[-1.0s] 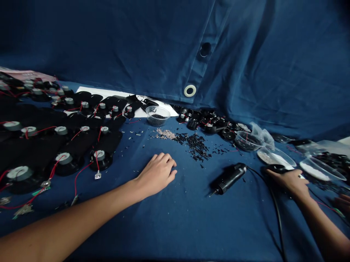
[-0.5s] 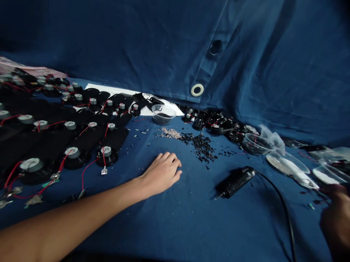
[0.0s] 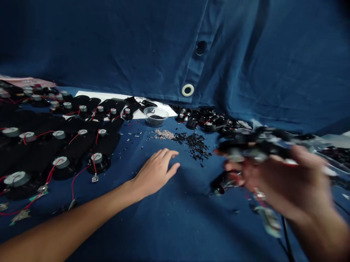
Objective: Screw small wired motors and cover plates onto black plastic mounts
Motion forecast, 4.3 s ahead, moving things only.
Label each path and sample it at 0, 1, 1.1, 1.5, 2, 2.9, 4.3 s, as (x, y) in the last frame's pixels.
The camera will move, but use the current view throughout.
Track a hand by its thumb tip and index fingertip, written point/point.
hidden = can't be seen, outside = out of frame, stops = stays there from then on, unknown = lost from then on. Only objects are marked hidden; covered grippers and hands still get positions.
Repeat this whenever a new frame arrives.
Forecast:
left hand: (177, 165)/(179, 156) (166, 160)/(165, 150) (164, 159)/(165, 149) (162, 157)/(163, 152) (165, 159)/(167, 152) (169, 159)/(173, 156) (168, 158)/(170, 158)

